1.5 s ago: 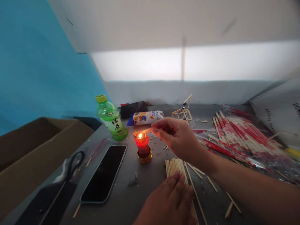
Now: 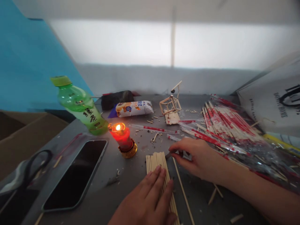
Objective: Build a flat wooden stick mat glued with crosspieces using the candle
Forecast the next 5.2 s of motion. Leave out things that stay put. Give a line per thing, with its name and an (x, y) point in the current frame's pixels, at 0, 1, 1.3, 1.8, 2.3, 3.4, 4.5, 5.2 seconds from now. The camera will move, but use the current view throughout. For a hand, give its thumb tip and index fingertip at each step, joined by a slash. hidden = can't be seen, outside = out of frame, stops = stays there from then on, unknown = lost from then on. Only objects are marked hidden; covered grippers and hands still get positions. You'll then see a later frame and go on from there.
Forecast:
translucent glue stick: (169, 155) (179, 191) (176, 191) (190, 191) (186, 222) (235, 139) hidden hidden
long wooden stick: (183, 189) (183, 189) (183, 189) (183, 189) (183, 189) (183, 189) (177, 193) (177, 197)
left hand: (172, 207)/(172, 184) (174, 211)/(171, 179) (174, 213)/(171, 180) (173, 209)/(170, 179) (173, 207)/(171, 179) (170, 208)/(169, 177) (170, 204)/(172, 179) outside/(171, 179)
right hand: (174, 155)/(169, 154) (190, 199)/(183, 199) (186, 207)/(179, 202) (204, 203)/(194, 203) outside (241, 138)/(242, 139) (180, 190)/(179, 194) (177, 189)/(170, 187)

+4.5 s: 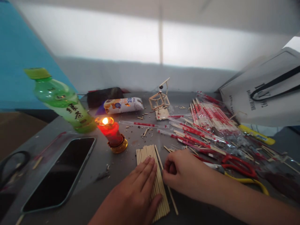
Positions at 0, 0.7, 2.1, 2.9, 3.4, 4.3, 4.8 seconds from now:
left hand: (158, 189)/(161, 169) (169, 212)/(160, 168) (168, 206)/(161, 171) (146, 185)/(161, 158) (165, 177)/(160, 149) (158, 174)/(159, 151) (156, 180)/(157, 154)
right hand: (168, 177)/(167, 180) (165, 175)/(159, 175) (169, 185)/(158, 176) (172, 182)/(158, 171) (177, 166)/(165, 157) outside/(164, 177) (169, 218)/(161, 183)

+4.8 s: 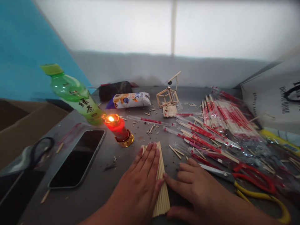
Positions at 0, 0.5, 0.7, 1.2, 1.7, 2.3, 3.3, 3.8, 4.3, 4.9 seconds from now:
flat wooden stick mat: (157, 179) (155, 178) (155, 178) (154, 176) (154, 175) (153, 176) (154, 174) (155, 168) (158, 175) (158, 175)
left hand: (159, 178)/(161, 152) (155, 178)/(159, 152) (154, 196)/(156, 154) (154, 211)/(159, 157) (156, 207)/(162, 155) (141, 163)/(138, 168) (152, 180)/(156, 155) (155, 206)/(162, 148) (154, 164)/(161, 154) (157, 148)/(164, 141)
right hand: (169, 218)/(163, 181) (172, 216)/(165, 179) (171, 214)/(164, 179) (168, 215)/(163, 181) (166, 188)/(161, 168) (181, 167)/(175, 169) (203, 182)/(189, 178) unknown

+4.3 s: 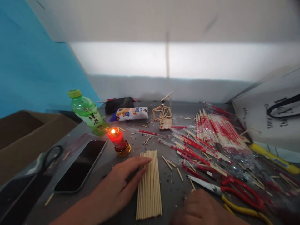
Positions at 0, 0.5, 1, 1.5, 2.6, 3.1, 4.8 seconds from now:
left hand: (145, 173)/(153, 164) (150, 158)/(157, 152) (154, 170)/(161, 156) (154, 169)/(160, 155) (161, 180)/(161, 153) (162, 151)/(152, 178) (145, 162)/(135, 192)

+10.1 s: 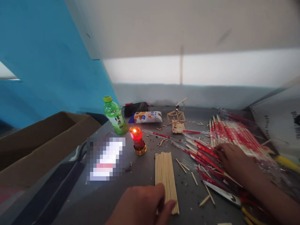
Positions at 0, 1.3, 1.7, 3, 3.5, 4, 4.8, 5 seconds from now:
red and clear chopstick packet: (219, 155) (181, 174) (180, 175) (180, 177) (182, 181) (170, 186) (179, 188) (175, 196)
wooden chopstick: hidden hidden hidden hidden hidden hidden (205, 155) (247, 143)
left hand: (172, 202)/(160, 219) (174, 163)/(171, 184) (174, 164)/(173, 181) (171, 158)/(172, 171) (183, 170)/(181, 190) (177, 162)/(174, 184) (186, 181)/(182, 202) (184, 171)/(186, 190)
right hand: (218, 151)/(216, 151) (184, 182)/(187, 194) (185, 186)/(183, 189) (185, 190)/(182, 190) unknown

